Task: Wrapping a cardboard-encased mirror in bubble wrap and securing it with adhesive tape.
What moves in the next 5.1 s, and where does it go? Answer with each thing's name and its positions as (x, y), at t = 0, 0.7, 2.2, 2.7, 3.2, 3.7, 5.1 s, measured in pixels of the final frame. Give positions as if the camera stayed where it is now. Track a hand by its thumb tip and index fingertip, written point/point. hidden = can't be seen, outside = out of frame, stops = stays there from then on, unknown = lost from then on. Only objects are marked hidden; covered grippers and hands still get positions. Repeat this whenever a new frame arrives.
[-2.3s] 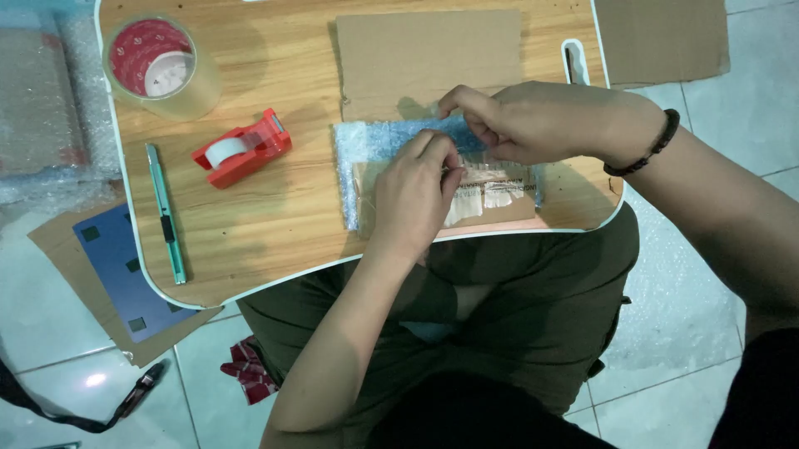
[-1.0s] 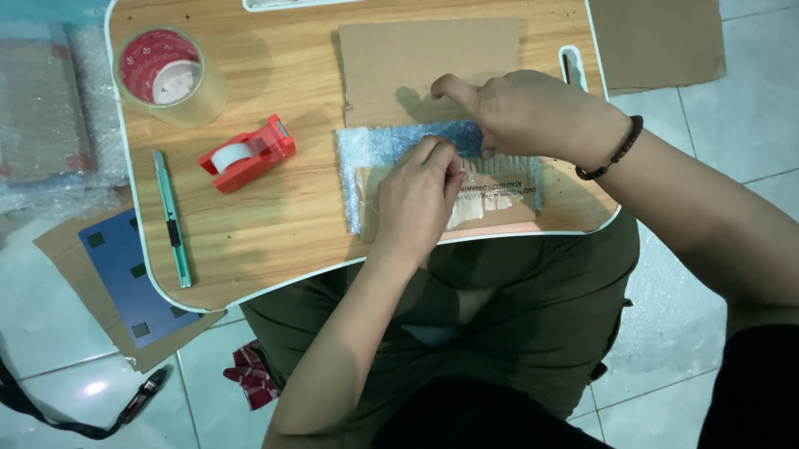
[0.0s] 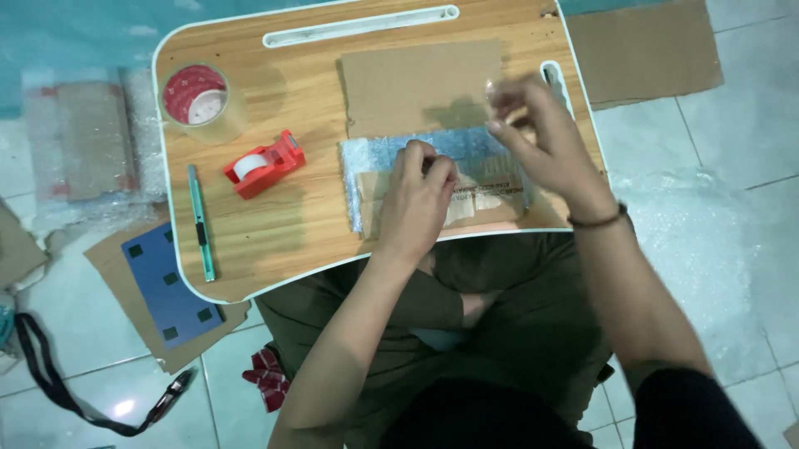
cardboard-covered bubble-wrapped mirror: (434, 165) (460, 168) (435, 167) (431, 165) (431, 163) (431, 164) (440, 167)
small scrap of clear tape: (491, 90) (487, 212) hidden hidden hidden hidden hidden
left hand: (449, 183)/(450, 177) (487, 220)/(482, 211) (409, 224)/(394, 189) stops
right hand: (492, 124)/(490, 95) (498, 242)/(480, 219) (421, 161)/(419, 148) (402, 160)/(402, 146) (398, 165)/(396, 149) (401, 166)/(398, 150) (399, 120)/(397, 119)

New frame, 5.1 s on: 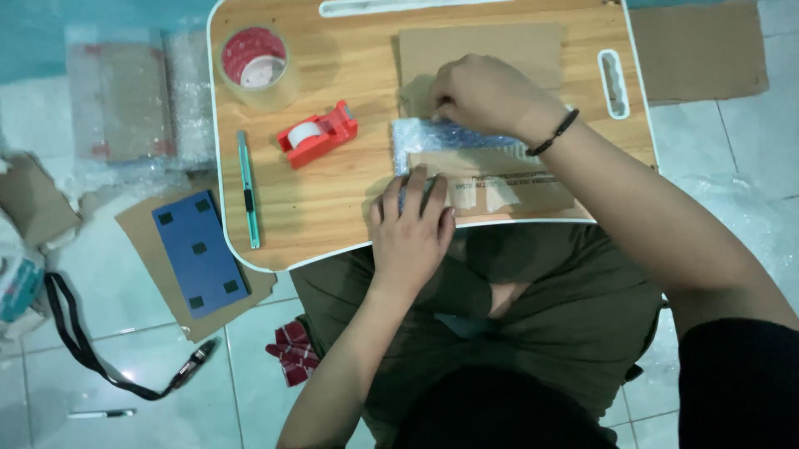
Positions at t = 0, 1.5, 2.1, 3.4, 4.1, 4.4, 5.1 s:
cardboard-covered bubble-wrapped mirror: (484, 156) (500, 173) (502, 177) (491, 179) stops
left hand: (451, 210)/(440, 176) (517, 235)/(500, 189) (530, 217)/(487, 147) (470, 208)/(476, 144) (481, 237)/(486, 142) (483, 236)/(487, 143) (480, 234)/(482, 132)
right hand: (445, 109)/(443, 109) (536, 197)/(523, 116) (536, 191)/(531, 134) (524, 244)/(522, 160) (532, 247)/(545, 154) (532, 247)/(535, 146) (527, 249)/(534, 150)

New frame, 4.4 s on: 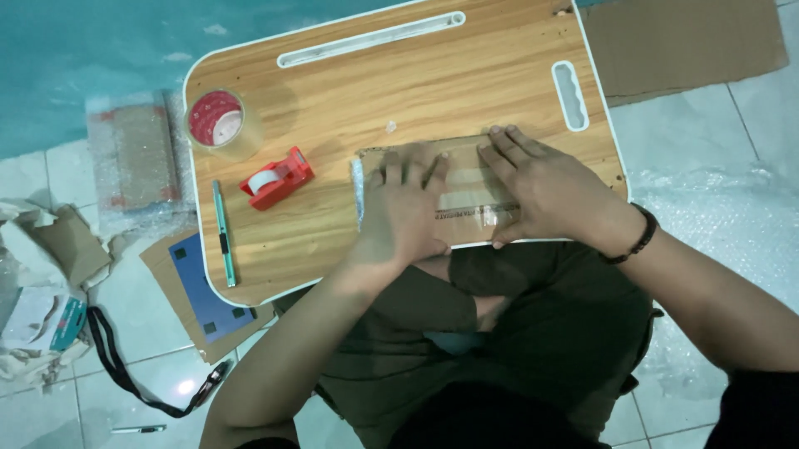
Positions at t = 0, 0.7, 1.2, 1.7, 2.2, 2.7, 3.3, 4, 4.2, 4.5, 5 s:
cardboard-covered bubble-wrapped mirror: (449, 193) (448, 193) (441, 191) (445, 185) (445, 180) (453, 174) (451, 176) (451, 170) (450, 175) (452, 170) (457, 174)
left hand: (448, 245)/(440, 156) (445, 244)/(436, 145) (441, 244)/(405, 158) (455, 237)/(435, 166) (442, 237)/(391, 178) (388, 211)/(374, 156) (441, 166)/(441, 162) (435, 137)/(431, 140) (327, 116)/(340, 95) (347, 127)/(335, 143) (301, 112)/(301, 111)
right hand: (494, 253)/(487, 153) (489, 256)/(487, 158) (489, 242)/(481, 152) (487, 234)/(473, 158) (467, 230)/(452, 168) (464, 226)/(455, 165) (466, 234)/(464, 182) (465, 233)/(459, 183) (467, 234)/(459, 182) (468, 230)/(464, 186) (468, 226)/(471, 174)

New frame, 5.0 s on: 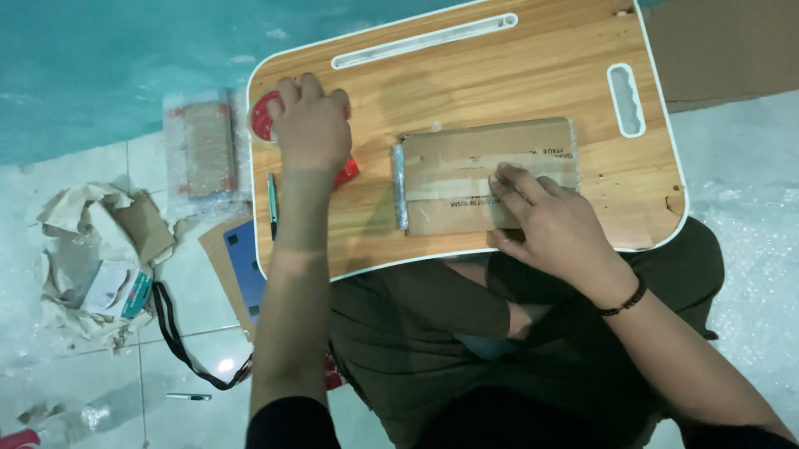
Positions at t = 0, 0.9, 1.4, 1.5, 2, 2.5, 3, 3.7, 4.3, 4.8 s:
clear packing tape roll with red core: (272, 117) (272, 117) (272, 117) (272, 117) (272, 117) (272, 117) (272, 117) (272, 117) (253, 89) (546, 290)
left hand: (338, 114)/(338, 112) (477, 246)/(463, 173) (475, 233)/(464, 183) (475, 230)/(463, 183) (478, 232)/(460, 188) (474, 229)/(471, 189) (474, 233)/(479, 204) (220, 162)/(195, 140) (237, 118)/(227, 112) (524, 255)/(521, 251)
right hand: (495, 230)/(501, 178) (500, 227)/(492, 181) (533, 266)/(529, 252) (540, 265)/(535, 254) (527, 219)/(530, 181) (524, 215)/(506, 183) (488, 227)/(487, 196) (292, 117)/(270, 107) (288, 113)/(278, 99) (541, 319)/(559, 291)

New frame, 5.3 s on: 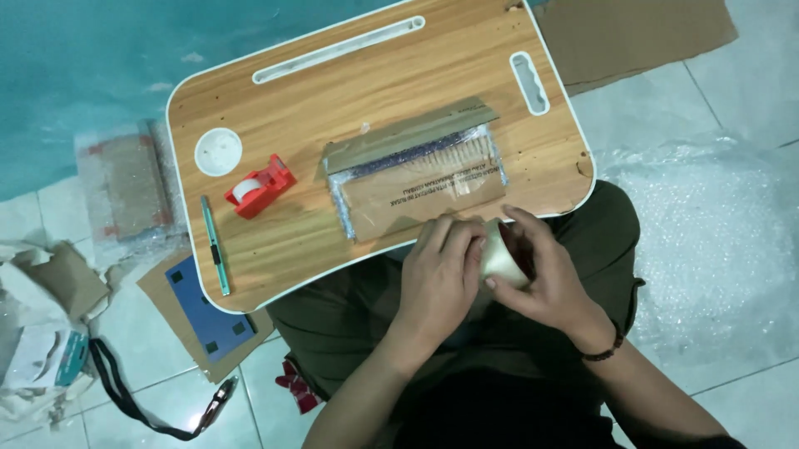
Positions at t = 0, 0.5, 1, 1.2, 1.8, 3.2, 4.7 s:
clear packing tape roll with red core: (506, 256) (481, 262) (467, 302) (453, 304) (436, 319) (487, 327) (493, 295)
left hand: (485, 239)/(485, 237) (471, 228)/(468, 224) (453, 258)/(452, 263) (438, 261)/(440, 257) (417, 281)/(425, 277) (477, 268)/(481, 266) (484, 211)/(478, 207)
right hand: (489, 276)/(510, 213) (475, 303)/(483, 223) (464, 309)/(462, 268) (447, 306)/(439, 265) (440, 243)/(462, 154) (499, 287)/(506, 310) (486, 286)/(487, 305)

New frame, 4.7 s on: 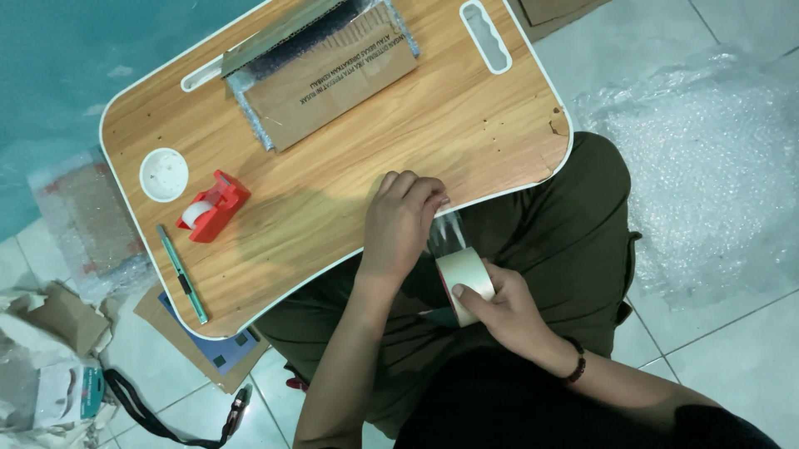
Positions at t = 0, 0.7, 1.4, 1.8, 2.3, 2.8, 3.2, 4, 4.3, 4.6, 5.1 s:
left hand: (447, 197)/(441, 193) (446, 199)/(419, 173) (451, 186)/(397, 143) (453, 190)/(399, 142) (436, 195)/(398, 148) (434, 194)/(398, 146) (432, 193)/(400, 147) (443, 182)/(396, 136) (439, 181)/(395, 136) (427, 190)/(398, 146) (417, 189)/(398, 153)
right hand: (457, 280)/(460, 298) (454, 283)/(457, 300) (447, 276)/(453, 235) (449, 281)/(449, 240) (454, 276)/(453, 246) (453, 268)/(452, 246) (451, 274)/(451, 257) (448, 284)/(440, 260) (456, 265)/(441, 257) (456, 265)/(441, 257) (457, 262)/(447, 252)

